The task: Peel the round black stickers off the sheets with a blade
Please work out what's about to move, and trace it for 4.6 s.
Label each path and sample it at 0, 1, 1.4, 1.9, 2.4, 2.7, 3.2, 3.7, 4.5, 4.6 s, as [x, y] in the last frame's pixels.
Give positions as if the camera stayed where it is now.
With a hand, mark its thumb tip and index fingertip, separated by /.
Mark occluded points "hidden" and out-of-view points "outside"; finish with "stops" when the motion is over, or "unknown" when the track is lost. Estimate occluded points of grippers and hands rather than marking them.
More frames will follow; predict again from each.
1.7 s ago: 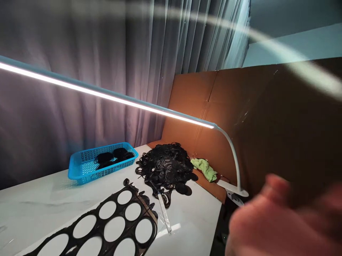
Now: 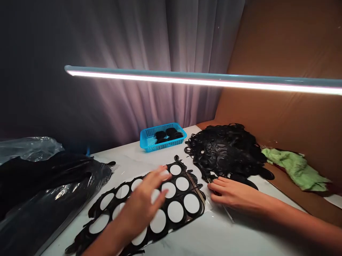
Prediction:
slim silver craft knife: [225, 208] [224, 177] [216, 195] [223, 224] [219, 166] [210, 166] [206, 181] [209, 147] [198, 168] [199, 170]
left hand: [166, 193]/[170, 179] [193, 247]/[197, 217] [194, 246]/[197, 216] [198, 253]/[197, 218] [188, 244]/[196, 218] [197, 235]/[192, 203] [195, 239]/[192, 203] [196, 236]/[193, 201] [188, 211]/[185, 186] [188, 211]/[185, 187]
right hand: [218, 193]/[218, 199] [204, 187]/[202, 191] [197, 208]/[206, 212] [200, 215]/[197, 219] [210, 163]/[208, 164] [191, 176]/[198, 181] [186, 189]/[192, 193] [194, 147]/[196, 151] [179, 174]/[185, 176] [180, 175]/[184, 178]

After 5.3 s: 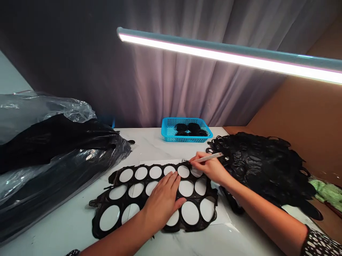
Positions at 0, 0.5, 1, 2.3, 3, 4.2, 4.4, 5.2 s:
slim silver craft knife: [206, 158] [199, 170] [199, 179] [257, 149] [283, 154] [229, 251] [234, 214] [235, 210]
black sheet with round holes: [156, 195] [156, 195] [156, 195] [158, 189] [175, 188] [170, 189] stops
left hand: [184, 199]/[183, 178] [184, 203]/[183, 181] [183, 202]/[183, 181] [241, 192]/[222, 170] [219, 213]/[221, 202] [198, 239]/[208, 213] stops
right hand: [193, 162]/[199, 166] [185, 177]/[191, 179] [186, 179]/[186, 182] [253, 146]/[256, 147] [262, 143]/[267, 145] [212, 217]/[209, 222] [213, 209]/[216, 217] [212, 206]/[219, 215]

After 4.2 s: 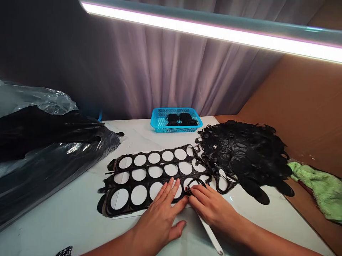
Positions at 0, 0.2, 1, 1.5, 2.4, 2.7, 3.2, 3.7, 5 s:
slim silver craft knife: [207, 229] [214, 198] [215, 194] [226, 174] [194, 180] [194, 180] [216, 164] [196, 200] [187, 173]
bunch of thin black rings: hidden hidden hidden hidden [173, 191] [174, 191] [200, 166] hidden [170, 174]
left hand: [181, 221]/[191, 199] [179, 221]/[190, 198] [179, 221]/[190, 199] [178, 221]/[190, 200] [169, 185]/[172, 186] [167, 184]/[170, 186] [165, 217]/[173, 201] [162, 229]/[173, 206] [168, 209]/[170, 183]
right hand: [194, 201]/[192, 206] [195, 195]/[197, 201] [195, 192]/[201, 199] [214, 165]/[213, 169] [180, 187]/[188, 189] [182, 186]/[189, 188] [199, 164]/[203, 170] [176, 202]/[182, 207] [172, 178]/[177, 182]

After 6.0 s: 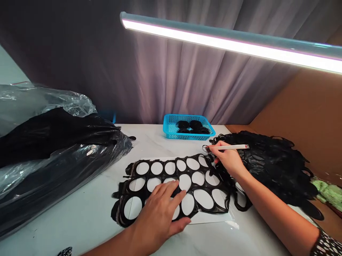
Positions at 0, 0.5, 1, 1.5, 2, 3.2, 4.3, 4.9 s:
slim silver craft knife: [229, 147] [218, 152] [234, 147] [207, 161] [205, 164] [188, 164] [213, 139] [196, 184]
bunch of thin black rings: [207, 149] [201, 155] [209, 144] hidden hidden [173, 166] [198, 146] [176, 183]
left hand: [187, 217]/[187, 191] [184, 187]/[184, 169] [223, 197]/[222, 171] [190, 189]/[189, 169] [190, 190]/[188, 171] [174, 192]/[173, 174] [172, 191]/[173, 173] [172, 216]/[178, 193]
right hand: [210, 146]/[216, 151] [201, 152]/[206, 153] [218, 141]/[220, 145] [192, 164]/[195, 167] [190, 168]/[193, 171] [175, 170]/[179, 172] [196, 140]/[202, 142] [176, 188]/[183, 191]

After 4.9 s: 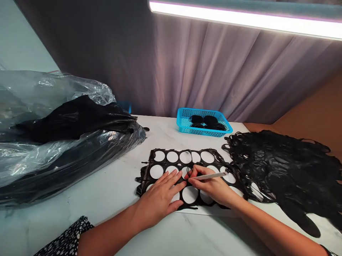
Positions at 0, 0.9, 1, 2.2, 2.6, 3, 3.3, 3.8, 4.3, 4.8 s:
slim silver craft knife: [209, 176] [202, 195] [214, 164] [212, 197] [212, 204] [214, 208] [239, 158] [195, 192] [194, 203] [209, 162]
bunch of thin black rings: [188, 174] [186, 170] [204, 154] [188, 191] [189, 191] [197, 185] [208, 158] [173, 191] [175, 193] [195, 156]
left hand: [182, 202]/[189, 183] [181, 203]/[188, 184] [180, 201]/[187, 184] [178, 223]/[187, 206] [178, 224]/[187, 206] [177, 222]/[187, 205] [174, 223]/[183, 201] [167, 226]/[172, 206] [166, 229]/[171, 209] [162, 233]/[171, 208]
right hand: [188, 178]/[195, 181] [194, 178]/[193, 182] [206, 158]/[204, 160] [193, 196]/[201, 200] [193, 201]/[198, 206] [204, 184]/[203, 190] [211, 156]/[221, 162] [176, 199]/[185, 203] [177, 203]/[181, 208] [201, 159]/[203, 164]

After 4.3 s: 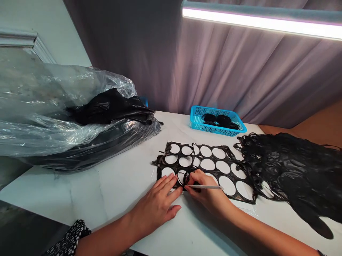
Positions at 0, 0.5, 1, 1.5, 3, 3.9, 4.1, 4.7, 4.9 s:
slim silver craft knife: [204, 187] [221, 154] [224, 158] [203, 162] [210, 141] [202, 155] [196, 170] [216, 131] [195, 139]
bunch of thin black rings: [186, 178] [207, 148] [205, 164] [189, 158] [193, 142] [189, 149] [189, 149] [198, 139] [184, 140]
left hand: [178, 205]/[183, 190] [173, 208]/[183, 189] [181, 182]/[179, 185] [183, 194]/[183, 171] [187, 176]/[187, 160] [187, 175]/[186, 159] [186, 175]/[186, 159] [179, 170]/[177, 156] [175, 171]/[175, 157]
right hand: [188, 186]/[193, 190] [213, 151]/[215, 156] [209, 158]/[214, 160] [187, 165]/[194, 168] [192, 142]/[198, 147] [188, 155]/[192, 159] [189, 159]/[188, 164] [197, 133]/[203, 136] [181, 145]/[188, 147]

